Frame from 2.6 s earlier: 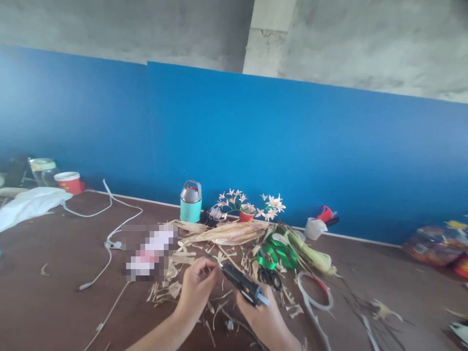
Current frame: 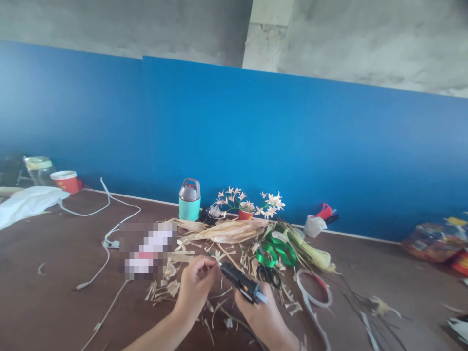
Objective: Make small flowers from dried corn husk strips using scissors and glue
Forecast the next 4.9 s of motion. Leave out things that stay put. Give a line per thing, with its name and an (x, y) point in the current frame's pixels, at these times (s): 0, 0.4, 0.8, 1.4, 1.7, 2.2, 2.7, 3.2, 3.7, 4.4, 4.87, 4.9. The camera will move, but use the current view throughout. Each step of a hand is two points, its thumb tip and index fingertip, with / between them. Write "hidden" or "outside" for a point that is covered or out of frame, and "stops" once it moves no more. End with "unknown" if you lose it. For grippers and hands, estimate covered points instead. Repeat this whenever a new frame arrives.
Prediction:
black hot glue gun: (241, 281) (241, 281) (243, 279) (248, 277) (264, 266) (312, 296) (316, 301) stops
small corn husk flower: (218, 257) (218, 257) (219, 257) (223, 258) (235, 279) (214, 251) (211, 249) (212, 251) (216, 254) (219, 260) stops
small corn husk petal: hidden hidden hidden hidden hidden (236, 286) (223, 296) (236, 273) (232, 262) (222, 262) hidden hidden
left hand: (216, 265)/(219, 272) (216, 265)/(219, 272) (219, 264)/(220, 271) (220, 265)/(221, 272) (228, 280)/(229, 288) (216, 257)/(215, 261) (213, 256)/(212, 258) (214, 256)/(214, 261) (217, 259)/(215, 264) (219, 264)/(220, 270) (221, 267)/(222, 274) (222, 267)/(222, 274)

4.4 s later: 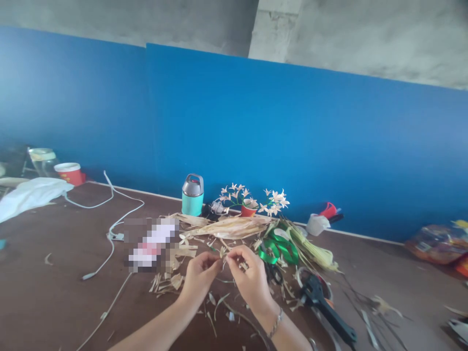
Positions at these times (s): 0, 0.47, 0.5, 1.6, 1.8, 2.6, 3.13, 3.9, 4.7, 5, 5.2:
small corn husk flower: (222, 255) (224, 257) (224, 257) (224, 257) (224, 257) (223, 256) (224, 258) (226, 259) (227, 264) stops
left hand: (222, 260)/(223, 265) (224, 263)/(225, 269) (225, 263)/(225, 269) (228, 262)/(226, 270) (227, 261)/(226, 270) (219, 259)/(220, 267) (221, 261)/(223, 266) (225, 263)/(224, 270) (225, 267)/(225, 274) (223, 264)/(222, 275) (222, 264)/(219, 275)

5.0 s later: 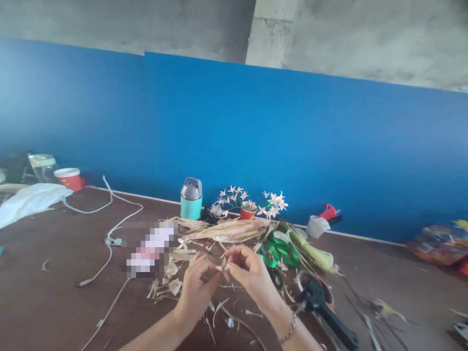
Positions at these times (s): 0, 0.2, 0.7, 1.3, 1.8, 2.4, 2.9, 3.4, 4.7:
small corn husk flower: (224, 267) (224, 267) (224, 267) (225, 267) (225, 267) (232, 262) (231, 266) (231, 271) (229, 276)
left hand: (221, 268)/(220, 280) (221, 268)/(217, 280) (221, 268)/(218, 278) (224, 270)/(224, 280) (224, 270)/(224, 282) (228, 270)/(229, 267) (229, 267)/(228, 283) (234, 278)/(231, 281) (235, 283)/(226, 288)
right hand: (229, 266)/(227, 258) (229, 263)/(227, 257) (228, 266)/(227, 257) (230, 264)/(228, 255) (230, 265)/(228, 254) (237, 260)/(235, 252) (236, 265)/(232, 255) (234, 265)/(231, 255) (232, 268)/(228, 258)

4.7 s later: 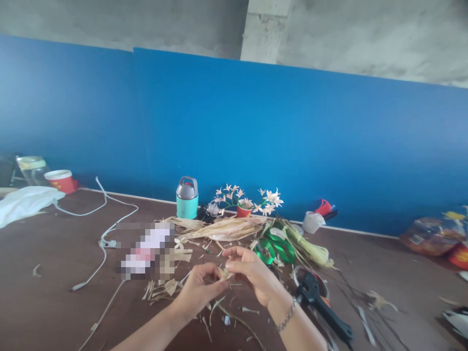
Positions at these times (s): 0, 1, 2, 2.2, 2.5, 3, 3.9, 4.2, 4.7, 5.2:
black hot glue gun: (314, 297) (314, 297) (314, 297) (314, 297) (314, 297) (312, 294) (249, 277) (240, 282) stops
small corn husk flower: (225, 274) (223, 269) (224, 264) (225, 262) (222, 259) (225, 260) (220, 254) stops
left hand: (230, 281)/(222, 286) (229, 278)/(226, 279) (221, 271)/(221, 277) (222, 271)/(224, 273) (222, 265)/(221, 272) (224, 269)/(224, 270) (222, 263)/(221, 273) stops
right hand: (227, 266)/(224, 256) (226, 263)/(226, 253) (227, 261)/(226, 253) (228, 259)/(228, 252) (243, 243)/(245, 254) (334, 321)/(325, 302) (245, 277)/(248, 282) (241, 287)/(241, 291) stops

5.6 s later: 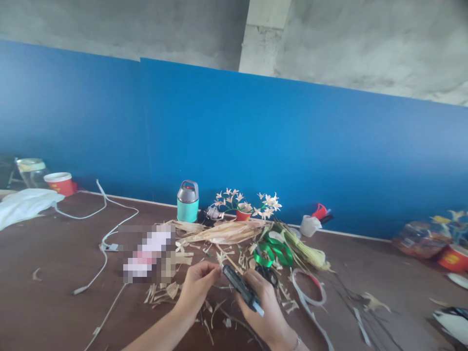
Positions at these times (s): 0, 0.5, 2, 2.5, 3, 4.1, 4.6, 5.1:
black hot glue gun: (241, 287) (241, 287) (258, 267) (308, 293) (303, 302) (308, 299) stops
small corn husk flower: (222, 259) (222, 260) (230, 271) (213, 251) (211, 251) (209, 247) (217, 255) (217, 257)
small corn husk petal: (208, 306) (208, 306) (208, 306) (208, 306) (208, 306) hidden (221, 256) (220, 257)
left hand: (224, 266)/(224, 275) (223, 265)/(224, 275) (225, 275)/(227, 283) (216, 259)/(217, 262) (216, 260)/(216, 260) (212, 256)/(213, 258) (219, 261)/(219, 269) (221, 263)/(219, 273)
right hand: (243, 293)/(243, 296) (243, 293)/(243, 296) (245, 272)/(246, 281) (317, 314)/(313, 295) (320, 325)/(315, 298) (218, 301)/(210, 301) (227, 257)/(222, 259) (228, 260)/(223, 261)

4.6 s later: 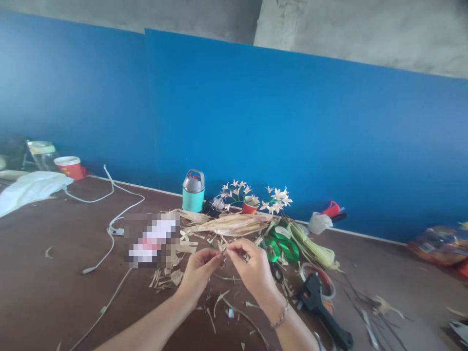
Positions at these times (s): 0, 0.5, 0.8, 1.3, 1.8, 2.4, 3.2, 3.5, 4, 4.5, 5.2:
left hand: (223, 254)/(223, 261) (225, 256)/(223, 265) (224, 255)/(223, 263) (223, 255)/(222, 264) (228, 259)/(225, 269) (229, 261)/(226, 268) (230, 265)/(228, 270) (231, 267)/(228, 270) (230, 263)/(226, 273) (226, 261)/(226, 271) (216, 262)/(224, 263)
right hand: (232, 251)/(227, 252) (233, 253)/(228, 254) (231, 250)/(232, 248) (236, 246)/(229, 243) (236, 253)/(227, 249) (237, 255)/(228, 246) (237, 257)/(227, 247) (237, 258)/(227, 247) (237, 259)/(226, 248) (238, 260)/(227, 248) (231, 250)/(231, 261)

